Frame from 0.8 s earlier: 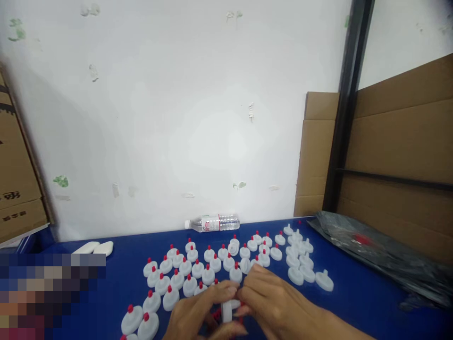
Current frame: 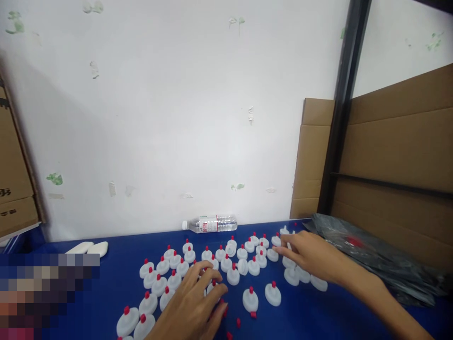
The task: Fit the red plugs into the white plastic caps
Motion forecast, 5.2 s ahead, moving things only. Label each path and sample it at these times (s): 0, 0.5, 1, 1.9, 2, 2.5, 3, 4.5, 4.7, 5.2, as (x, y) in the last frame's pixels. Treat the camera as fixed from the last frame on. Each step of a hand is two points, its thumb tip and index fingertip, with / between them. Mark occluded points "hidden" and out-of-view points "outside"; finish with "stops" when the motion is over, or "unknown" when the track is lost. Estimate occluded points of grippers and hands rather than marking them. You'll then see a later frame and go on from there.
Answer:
white plastic cap: (291, 277) (290, 282) (278, 244) (235, 277) (235, 280) (234, 295) (240, 287) (277, 276) stops
small red plug: hidden hidden hidden hidden (220, 283) (221, 285) (223, 288) (278, 268) stops
left hand: (218, 299)/(229, 295) (217, 306)/(229, 306) (218, 308)/(226, 312) (213, 289)/(225, 290) (214, 288)/(228, 283) (225, 299)/(238, 300) (217, 286)/(229, 287) (236, 326)/(230, 329) (228, 317)/(230, 324) (216, 313)/(227, 320)
right hand: (277, 250)/(287, 260) (300, 292)/(287, 278) (280, 242)/(277, 246) (241, 288)/(229, 267) (241, 291)/(229, 261) (237, 311)/(225, 268) (242, 304)/(235, 267) (278, 244)/(283, 256) (290, 248)/(290, 249) (293, 262)/(285, 252)

